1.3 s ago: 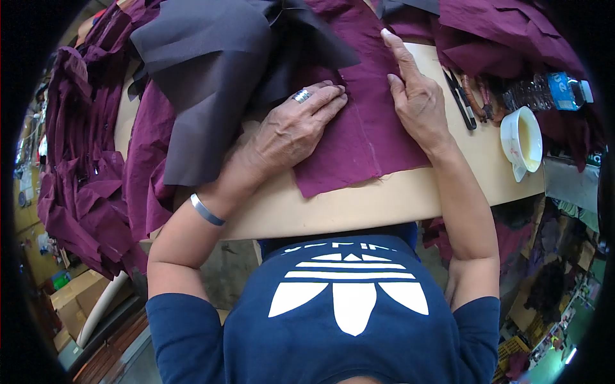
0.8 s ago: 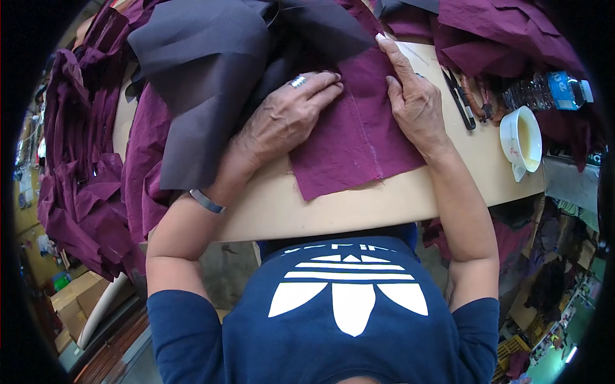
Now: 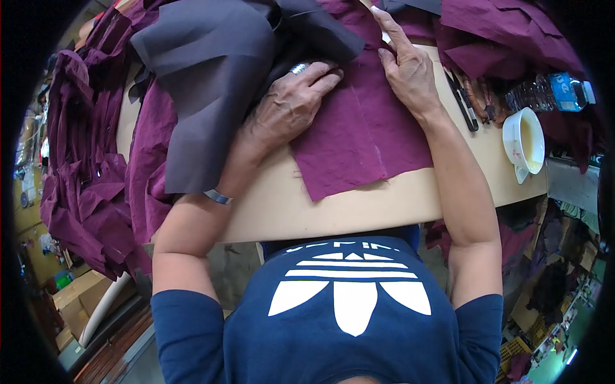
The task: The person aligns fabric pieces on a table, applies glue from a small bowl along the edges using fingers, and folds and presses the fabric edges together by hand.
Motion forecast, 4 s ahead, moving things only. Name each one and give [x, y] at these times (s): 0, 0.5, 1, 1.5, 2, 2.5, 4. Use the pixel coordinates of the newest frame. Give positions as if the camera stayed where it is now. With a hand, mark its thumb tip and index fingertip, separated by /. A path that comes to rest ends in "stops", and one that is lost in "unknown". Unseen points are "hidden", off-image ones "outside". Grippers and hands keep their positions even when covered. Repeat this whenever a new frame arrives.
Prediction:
dark grey fabric piece: [216, 69] [217, 65] [218, 67] [216, 59] [219, 52] [223, 50] [233, 47]
maroon fabric panel: [357, 128] [357, 128] [357, 128] [357, 128] [338, 117] [338, 116] [340, 105]
left hand: [323, 87]/[340, 75] [321, 80]/[337, 73] [319, 70]/[334, 55] [299, 47]/[312, 30] [317, 20]/[320, 8] [309, 16]/[308, 18] [331, 48]/[316, 24]
right hand: [383, 50]/[383, 6] [379, 47]/[374, 6] [382, 33]/outside [349, 87]/[339, 59] [347, 81]/[323, 56] [342, 76]/[322, 51] [359, 164]/[335, 147]

